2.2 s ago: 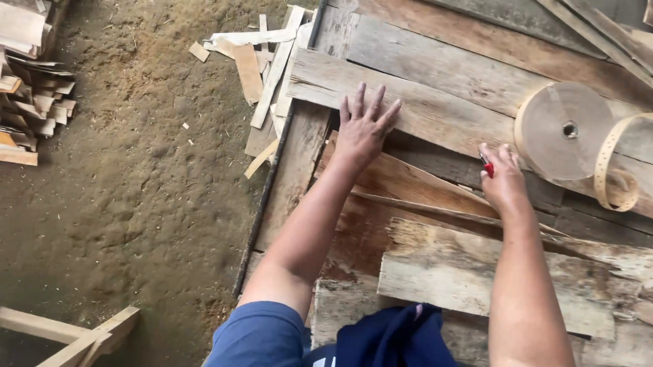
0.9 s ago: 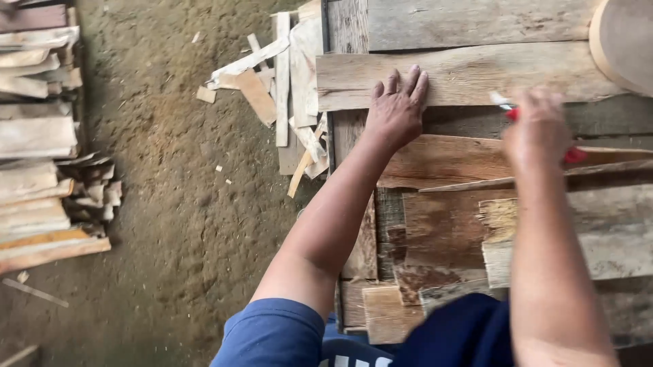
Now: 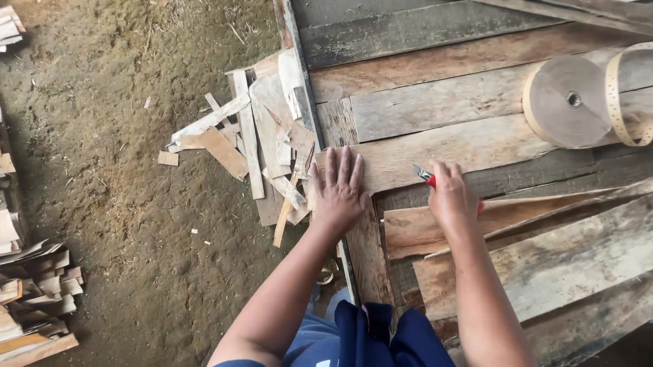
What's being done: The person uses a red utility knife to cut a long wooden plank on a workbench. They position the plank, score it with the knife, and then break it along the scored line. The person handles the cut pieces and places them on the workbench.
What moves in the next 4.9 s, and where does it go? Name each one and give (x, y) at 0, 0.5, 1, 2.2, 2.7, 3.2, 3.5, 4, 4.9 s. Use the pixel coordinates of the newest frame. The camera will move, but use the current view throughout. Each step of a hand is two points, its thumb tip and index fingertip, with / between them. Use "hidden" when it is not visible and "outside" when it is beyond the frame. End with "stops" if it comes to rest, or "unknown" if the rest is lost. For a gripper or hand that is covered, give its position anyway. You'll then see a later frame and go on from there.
red utility knife: (433, 181) (386, 200) (388, 203) (402, 240) (408, 248) (392, 206) (393, 202) (399, 226) (391, 207)
right hand: (425, 188)/(427, 168) (367, 162)/(378, 168) (364, 155)/(374, 160) (375, 192)/(385, 194) (377, 197)/(387, 201) (364, 156)/(375, 157) (361, 156)/(368, 162) (369, 180)/(379, 181) (372, 163)/(383, 164)

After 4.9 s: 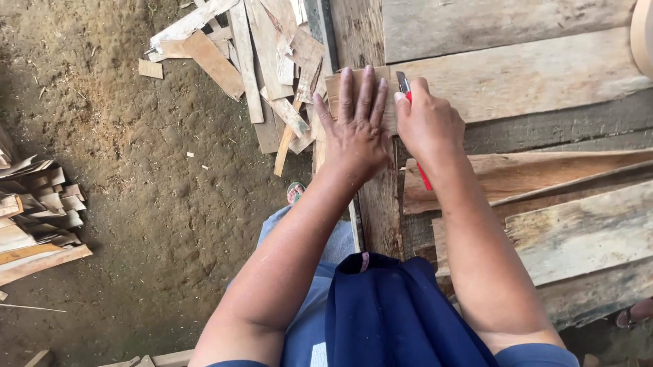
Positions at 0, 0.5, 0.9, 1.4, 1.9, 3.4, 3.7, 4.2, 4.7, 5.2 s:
red utility knife: (418, 158) (428, 174) (428, 183) (429, 219) (423, 98) (418, 94) (419, 95) (422, 95) (454, 119) (523, 168)
small veneer offcut: hidden hidden hidden hidden (352, 102) (339, 225) (333, 240) hidden hidden hidden
left hand: (386, 128)/(384, 81) (383, 130)/(383, 81) (392, 126)/(384, 81) (391, 125)/(384, 80) (378, 130)/(381, 80) (319, 212)/(314, 212) (322, 226)/(323, 213) (394, 146)/(397, 110) (396, 147)/(398, 109) (401, 156)/(420, 123)
right hand: (402, 98)/(415, 99) (394, 106)/(409, 104) (398, 123)/(409, 124) (410, 162)/(411, 156) (409, 117)/(417, 73) (404, 116)/(414, 74) (403, 118)/(414, 74) (405, 114)/(417, 69) (439, 130)/(452, 108) (516, 177)/(520, 167)

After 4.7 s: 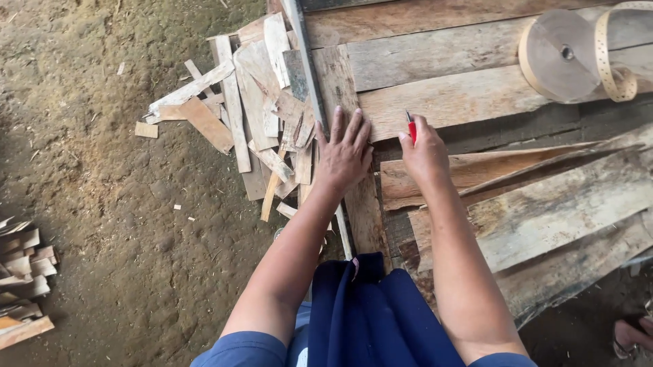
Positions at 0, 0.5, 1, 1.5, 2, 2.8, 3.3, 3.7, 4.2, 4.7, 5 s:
red utility knife: (412, 131) (473, 167) (527, 185) (490, 235) (506, 234) (539, 180) stops
pair of long brown stained veneer strips: (520, 168) (520, 168) (520, 168) (520, 168) (520, 168) (520, 168) (520, 168) (520, 168) (550, 144) (569, 177) (565, 166)
left hand: (371, 152)/(368, 123) (376, 160)/(387, 131) (371, 160)/(390, 135) (446, 229)/(461, 223) (521, 342)/(522, 328) (514, 182)/(503, 154) (499, 92)/(479, 71) (493, 94)/(474, 71) (529, 140)/(525, 124) (562, 273)/(553, 281) (523, 269)/(516, 273)
right hand: (402, 136)/(409, 120) (468, 171)/(470, 165) (515, 196)/(512, 191) (488, 254)/(488, 232) (506, 252)/(501, 233) (550, 101)/(559, 72) (547, 97)/(553, 62) (525, 106)/(535, 66) (545, 162)/(540, 139) (570, 196)/(549, 169) (547, 185)/(547, 151)

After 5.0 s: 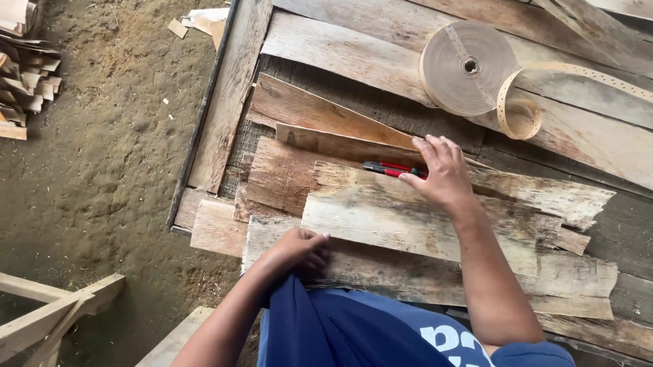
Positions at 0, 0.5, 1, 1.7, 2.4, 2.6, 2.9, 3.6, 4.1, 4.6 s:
red utility knife: (394, 170) (394, 170) (394, 170) (394, 170) (394, 170) (394, 170) (394, 170) (394, 170) (394, 172) (410, 153)
pair of long brown stained veneer strips: (413, 158) (412, 158) (418, 175) (403, 170) (267, 142) (246, 141) (314, 166) (242, 167) (256, 178) (248, 168)
left hand: (330, 238)/(332, 248) (347, 240)/(347, 248) (341, 188)/(352, 179) (356, 152)/(364, 149) (325, 173)/(325, 161) (286, 162)/(285, 163) (303, 166)/(310, 159) (293, 187)/(293, 186) (297, 203)/(296, 202) (304, 199)/(301, 199)
right hand: (402, 181)/(415, 145) (409, 170)/(411, 155) (422, 165)/(423, 152) (426, 164)/(421, 156) (413, 183)/(417, 162) (416, 240)/(412, 186) (430, 210)/(418, 192) (420, 220)/(416, 212) (410, 188)/(415, 174) (413, 179)/(419, 162)

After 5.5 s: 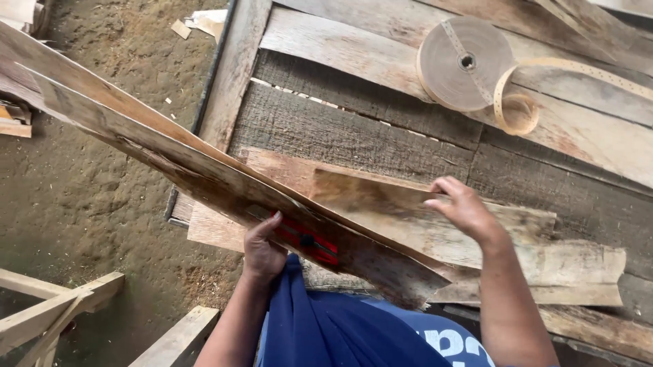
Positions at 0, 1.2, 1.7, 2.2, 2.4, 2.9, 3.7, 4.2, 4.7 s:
red utility knife: (304, 241) (300, 183) (299, 181) (301, 182) (301, 186) (309, 183) stops
pair of long brown stained veneer strips: (225, 183) (241, 126) (236, 122) (237, 118) (237, 120) (249, 118) (252, 124) stops
short whitish veneer sheet with dark edge: (423, 214) (366, 124) (352, 114) (356, 118) (360, 122) (355, 117) stops
left hand: (280, 214)/(281, 202) (282, 158)/(280, 155) (279, 155)/(278, 153) (279, 156)/(277, 155) (276, 160)/(280, 157) (286, 156)/(288, 152) (288, 156)/(290, 156) (290, 157)/(292, 158) (293, 158)/(295, 160)
right hand: (427, 211)/(429, 198) (466, 162)/(484, 148) (446, 150)/(465, 133) (447, 152)/(466, 135) (449, 156)/(470, 137) (428, 123)/(435, 103) (352, 104)/(359, 81) stops

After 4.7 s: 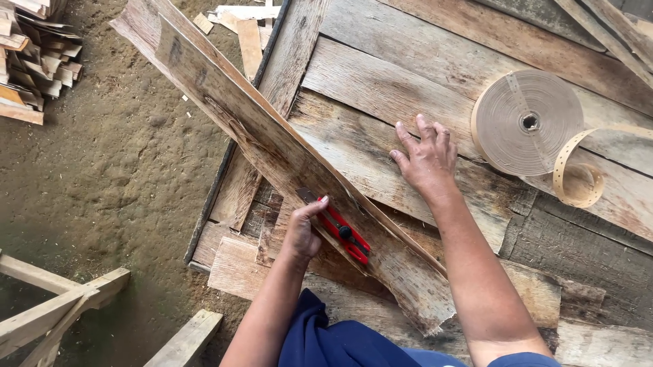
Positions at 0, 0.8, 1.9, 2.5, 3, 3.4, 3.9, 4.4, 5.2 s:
red utility knife: (343, 231) (364, 210) (355, 209) (318, 260) (347, 295) outside outside (355, 352) (464, 352)
pair of long brown stained veneer strips: (284, 161) (323, 133) (313, 132) (283, 207) (296, 240) (257, 364) outside (348, 330) (432, 330)
wide reddish-brown veneer sheet: (418, 243) (418, 243) (418, 243) (418, 243) (451, 331) (424, 293) (424, 293) (418, 276) (517, 285)
long grey-beige veneer sheet: (439, 342) (439, 342) (439, 342) (439, 342) (439, 342) (494, 345) (470, 336) (472, 309) (472, 309)
left hand: (322, 202)/(324, 202) (353, 178)/(353, 178) (341, 175)/(345, 174) (297, 215)/(304, 204) (326, 270)/(329, 263) outside/(264, 344) outside (330, 335)/(333, 323) (450, 342)/(432, 322)
right hand: (394, 155)/(400, 130) (395, 152)/(401, 124) (503, 202)/(516, 191) (517, 283)/(531, 276) (454, 345)/(461, 293) outside/(419, 354) outside (466, 324)/(475, 305) outside

